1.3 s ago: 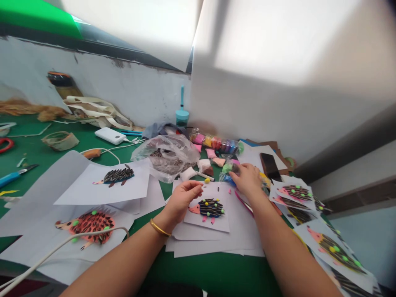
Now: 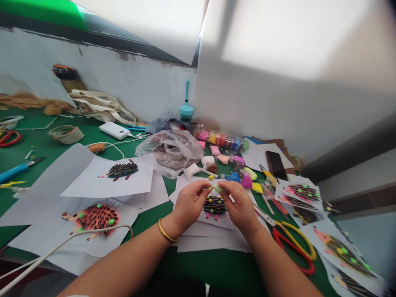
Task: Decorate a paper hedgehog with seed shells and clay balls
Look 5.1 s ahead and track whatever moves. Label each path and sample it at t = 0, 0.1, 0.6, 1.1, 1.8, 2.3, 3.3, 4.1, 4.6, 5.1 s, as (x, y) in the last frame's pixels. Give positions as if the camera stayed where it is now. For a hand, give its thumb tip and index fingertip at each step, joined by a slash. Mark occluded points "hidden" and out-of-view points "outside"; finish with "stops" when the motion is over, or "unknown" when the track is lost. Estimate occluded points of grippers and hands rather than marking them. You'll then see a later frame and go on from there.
light green clay packet: (216, 187) (216, 189) (220, 193) (229, 170) (227, 166) stops
small hedgehog card with black seeds and clay balls: (213, 209) (213, 209) (213, 209) (213, 209) (212, 206) (213, 206) (220, 207) (334, 219) (331, 212) (330, 206)
left hand: (210, 190)/(212, 188) (210, 190)/(212, 187) (215, 196)/(219, 194) (199, 178)/(203, 177) (194, 173)/(194, 176) (193, 173)/(194, 177) (203, 185)/(203, 181) (208, 182)/(207, 186) stops
right hand: (223, 193)/(218, 184) (222, 194)/(216, 185) (219, 196)/(216, 188) (232, 173)/(228, 166) (234, 197)/(229, 194) (233, 198)/(232, 200) (233, 199)/(235, 202) (343, 225)/(346, 228) unknown

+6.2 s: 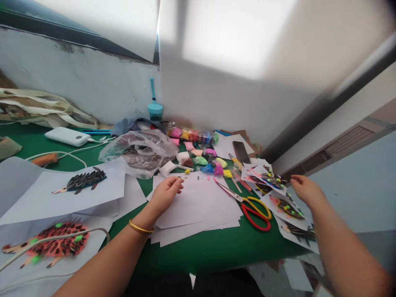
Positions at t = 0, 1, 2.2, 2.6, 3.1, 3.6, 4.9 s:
small white paper sheet: (187, 204) (187, 204) (187, 204) (179, 207) (186, 209) (199, 205) (201, 202)
left hand: (182, 179)/(184, 182) (165, 171)/(165, 175) (177, 177)/(175, 181) (164, 171)/(163, 174) (178, 190)/(183, 186) (177, 202)/(181, 187) (177, 201)/(180, 193)
right hand: (290, 180)/(287, 178) (205, 174)/(200, 174) (192, 174)/(189, 171) (186, 198)/(184, 192) (194, 221)/(187, 207) (207, 224)/(199, 207) (200, 218)/(194, 210)

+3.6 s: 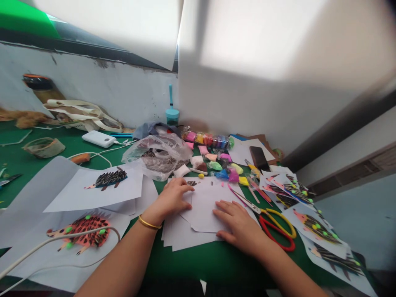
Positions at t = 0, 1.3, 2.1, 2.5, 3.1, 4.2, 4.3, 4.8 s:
small white paper sheet: (212, 211) (214, 208) (215, 204) (213, 202) (207, 206) stops
left hand: (190, 206)/(194, 191) (190, 204)/(193, 197) (197, 191)/(201, 190) (193, 189)/(196, 187) (180, 179)/(183, 179) (198, 216)/(200, 193) (198, 216)/(200, 193) (198, 220)/(200, 197)
right hand: (220, 233)/(212, 213) (213, 225)/(207, 215) (230, 194)/(230, 196) (230, 189)/(227, 189) (230, 195)/(227, 194) (216, 218)/(212, 207) (215, 212)/(211, 202) (206, 174)/(207, 173)

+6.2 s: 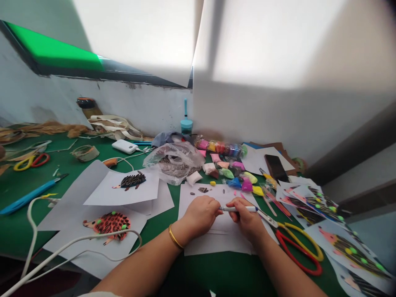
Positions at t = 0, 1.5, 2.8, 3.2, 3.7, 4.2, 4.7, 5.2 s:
white marker with blue end: (236, 209) (239, 217) (233, 203) (234, 203) (237, 206) (223, 213) stops
marker cap: (220, 209) (205, 217) (208, 203) (201, 203) stops
left hand: (221, 212)/(216, 212) (205, 221)/(207, 218) (208, 205)/(209, 203) (207, 205)/(201, 207) (207, 224)/(200, 211) (207, 224)/(205, 206) stops
right hand: (234, 201)/(228, 208) (235, 218)/(229, 204) (228, 200)/(225, 200) (229, 200)/(226, 201) (235, 203)/(230, 202) (220, 213)/(216, 212) (219, 213)/(216, 211) (219, 215)/(215, 216)

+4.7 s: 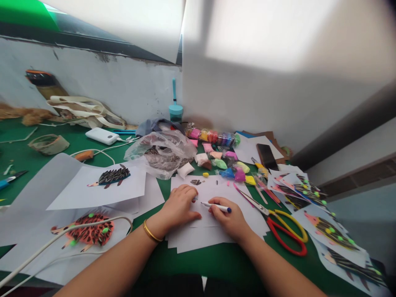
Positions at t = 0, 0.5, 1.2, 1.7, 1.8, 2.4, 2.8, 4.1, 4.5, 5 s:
white marker with blue end: (217, 206) (217, 210) (218, 209) (223, 205) (221, 208) (223, 205) (224, 204) (215, 212) (218, 213) (223, 212)
right hand: (213, 206)/(209, 204) (213, 209)/(208, 209) (215, 207)/(211, 209) (218, 203)/(214, 204) (217, 206)/(213, 207) (219, 203)/(216, 203) (220, 202)/(217, 203) (211, 212)/(207, 210) (213, 213)/(208, 211) (220, 209)/(216, 213)

